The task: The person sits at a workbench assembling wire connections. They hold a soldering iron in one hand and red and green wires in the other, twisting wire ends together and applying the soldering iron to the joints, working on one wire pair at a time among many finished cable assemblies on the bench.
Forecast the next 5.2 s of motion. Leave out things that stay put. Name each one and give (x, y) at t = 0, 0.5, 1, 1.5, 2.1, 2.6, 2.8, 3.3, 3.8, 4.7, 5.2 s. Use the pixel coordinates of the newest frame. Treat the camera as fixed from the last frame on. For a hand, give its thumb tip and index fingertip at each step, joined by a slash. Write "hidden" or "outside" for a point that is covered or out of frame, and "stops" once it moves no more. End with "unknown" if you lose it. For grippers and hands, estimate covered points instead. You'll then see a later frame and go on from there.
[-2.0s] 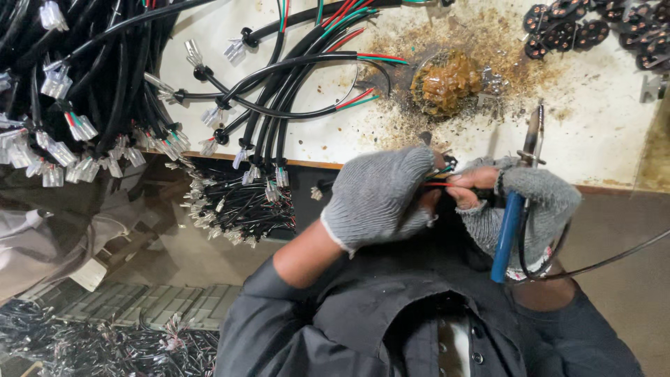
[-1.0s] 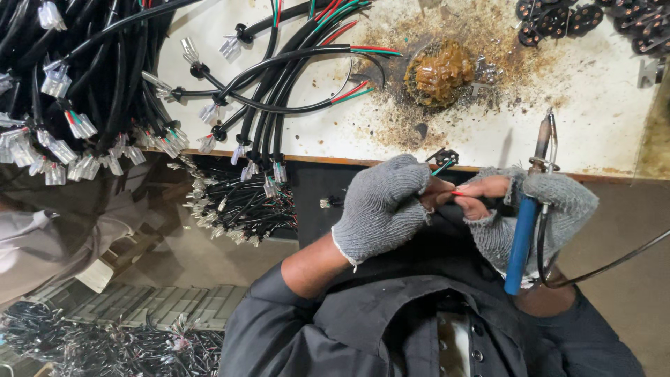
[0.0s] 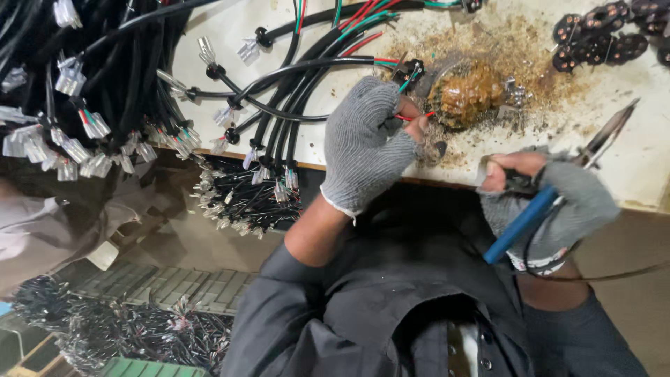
blue-handled soldering iron: (555, 188) (558, 195) (555, 190) (544, 203) (517, 189) (508, 187) (506, 187) (505, 236) (507, 235) (502, 239) (506, 236)
black cable with round socket attached: (385, 113) (392, 108) (388, 145) (429, 202) (413, 174) stops
left hand: (422, 124)/(407, 124) (433, 121)/(415, 119) (424, 153)/(408, 151) (459, 236)/(447, 223) (437, 182)/(431, 174) (441, 179)/(436, 167) (439, 176)/(434, 167) (444, 177)/(436, 169) (444, 181)/(437, 170) (450, 173)/(443, 161) (448, 171)/(438, 165)
right hand: (499, 166)/(543, 170) (498, 174)/(516, 174) (484, 173)/(526, 164) (472, 189)/(485, 172) (458, 180)/(475, 149) (459, 183)/(467, 160) (456, 175)/(462, 152) (478, 214)/(481, 204) (482, 219)/(482, 203) (479, 224)/(478, 213) (481, 217)/(483, 207)

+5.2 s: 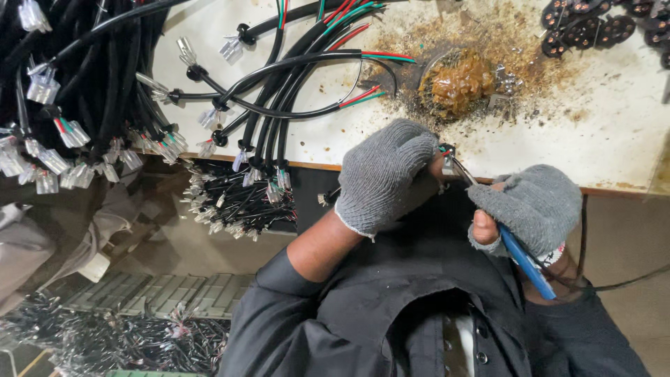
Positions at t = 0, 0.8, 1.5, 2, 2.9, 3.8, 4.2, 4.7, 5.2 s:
blue-handled soldering iron: (500, 225) (510, 231) (510, 238) (519, 245) (500, 166) (590, 176) (532, 177) (532, 172) (509, 170)
round black socket disc: hidden hidden hidden hidden hidden (496, 154) (455, 168) (449, 178) (453, 160)
left hand: (440, 163)/(430, 157) (441, 150)/(435, 148) (440, 149)/(434, 149) (439, 151)/(432, 151) (403, 178)/(401, 159) (446, 187)/(444, 166) (443, 184)/(442, 169) (439, 195)/(444, 182) (315, 75)/(308, 53)
right hand: (474, 208)/(476, 197) (477, 215)/(484, 201) (469, 222)/(475, 213) (480, 220)/(489, 211) (456, 159)/(456, 145) (524, 158)/(593, 151) (467, 175)/(521, 158) (469, 176)/(490, 161) (455, 158)/(487, 150)

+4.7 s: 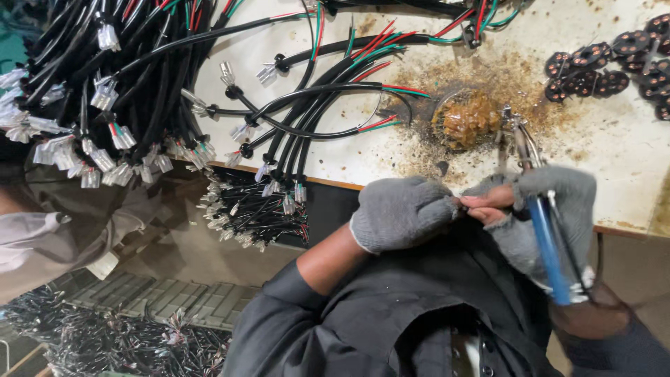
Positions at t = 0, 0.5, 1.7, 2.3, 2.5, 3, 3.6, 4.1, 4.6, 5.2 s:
blue-handled soldering iron: (537, 204) (516, 201) (558, 245) (563, 249) (557, 245) (557, 232) (554, 230) (551, 227) (544, 224) (548, 230)
black cable with red and green wires: (312, 90) (315, 88) (430, 220) (425, 220) (420, 226) (423, 217) (424, 222) (427, 222) (422, 219) (417, 211)
round black socket disc: (459, 204) (463, 188) (469, 187) stops
left hand: (448, 220)/(453, 208) (341, 102)/(337, 84) (459, 231)/(460, 215) (454, 234)/(453, 207) (461, 239)/(464, 226) (449, 220)/(445, 216) (450, 232)/(456, 219) (457, 239)/(454, 221) (452, 229)/(448, 220) (451, 214)/(443, 212)
right hand: (478, 204)/(498, 191) (465, 186)/(496, 180) (475, 229)/(490, 219) (486, 241)/(489, 225) (480, 239)/(485, 232) (474, 235)/(490, 217) (474, 227)/(489, 220) (478, 232)/(491, 219) (464, 232)/(475, 207) (469, 219)/(471, 207)

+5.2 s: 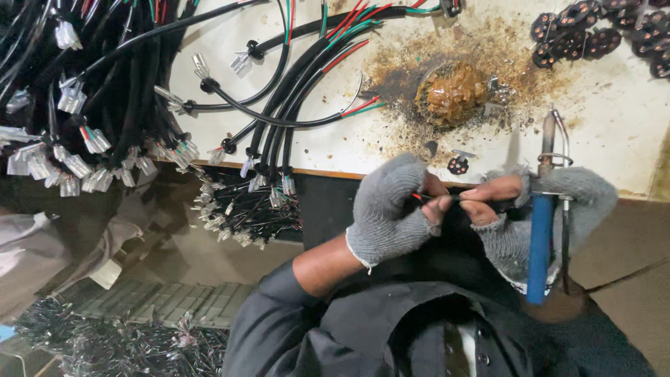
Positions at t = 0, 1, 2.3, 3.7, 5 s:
blue-handled soldering iron: (543, 204) (509, 191) (505, 239) (504, 240) (519, 183)
black cable with red and green wires: (408, 196) (382, 142) (409, 188) stops
left hand: (442, 195)/(434, 194) (429, 132)/(414, 131) (437, 195)/(436, 175) (445, 194)/(439, 176) (447, 193)/(438, 171)
right hand: (463, 199)/(464, 187) (455, 172)/(467, 164) (473, 241)/(475, 223) (478, 231)/(479, 221) (448, 189)/(508, 170)

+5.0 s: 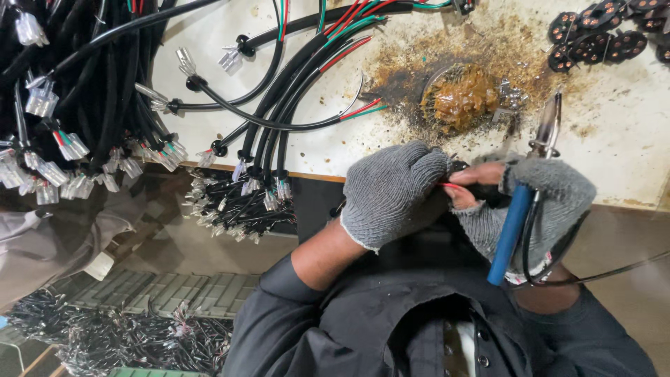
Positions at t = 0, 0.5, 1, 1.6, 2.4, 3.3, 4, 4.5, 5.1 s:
blue-handled soldering iron: (526, 188) (520, 201) (535, 230) (587, 204) (568, 194) (533, 200) (521, 201) (513, 197) (509, 198)
black cable with red and green wires: (408, 188) (406, 192) (407, 215) (366, 159) (366, 111) (419, 217) (402, 187) (404, 185) (410, 188)
round black socket disc: (456, 169) (434, 155) (465, 190) (381, 105) (386, 54) (472, 186) (453, 175) stops
left hand: (449, 195)/(441, 173) (430, 207)/(436, 180) (432, 227)/(445, 208) (413, 166)/(398, 171) (410, 118)/(393, 117) (442, 256)/(433, 238) (430, 198)/(429, 180) (439, 193)/(435, 179) (446, 197)/(435, 185)
right hand: (451, 192)/(515, 175) (476, 193)/(473, 187) (457, 224)/(475, 217) (513, 195)/(512, 176) (490, 173)/(505, 169) (468, 193)/(472, 173) (444, 206)/(473, 172) (456, 191)/(475, 168) (452, 188)/(464, 165)

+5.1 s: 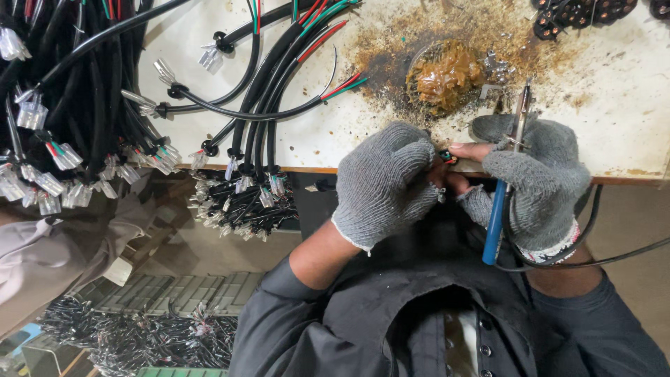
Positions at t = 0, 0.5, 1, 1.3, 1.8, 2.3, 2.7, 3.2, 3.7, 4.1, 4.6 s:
blue-handled soldering iron: (505, 178) (522, 192) (516, 224) (510, 227) (523, 223) (524, 229) (508, 229) (514, 227) (522, 224) (595, 181) (640, 1)
black cable with red and green wires: (403, 175) (404, 175) (405, 177) (405, 178) (406, 176) (405, 176) (404, 177) (404, 174) (404, 169) (403, 163) (406, 156)
round black socket disc: (448, 157) (448, 158) (449, 157) (449, 158) (451, 157) (451, 157) (449, 157) (450, 155) (451, 152) (450, 147) (452, 140)
left hand: (442, 182)/(428, 169) (441, 170)/(430, 165) (443, 179)/(433, 168) (445, 177)/(436, 164) (444, 173)/(435, 163) (445, 176)/(433, 166) (448, 166)/(437, 160) (444, 166)/(431, 160) (443, 165)/(434, 158) (445, 159)/(432, 154) (450, 149)/(434, 149)
right hand: (447, 172)/(455, 147) (464, 213)/(490, 158) (486, 213)/(490, 200) (485, 219)/(486, 208) (489, 208)/(495, 191) (493, 217)/(497, 203) (481, 215)/(483, 201) (484, 216)/(484, 196) (488, 216)/(499, 197) (559, 177)/(592, 139) outside

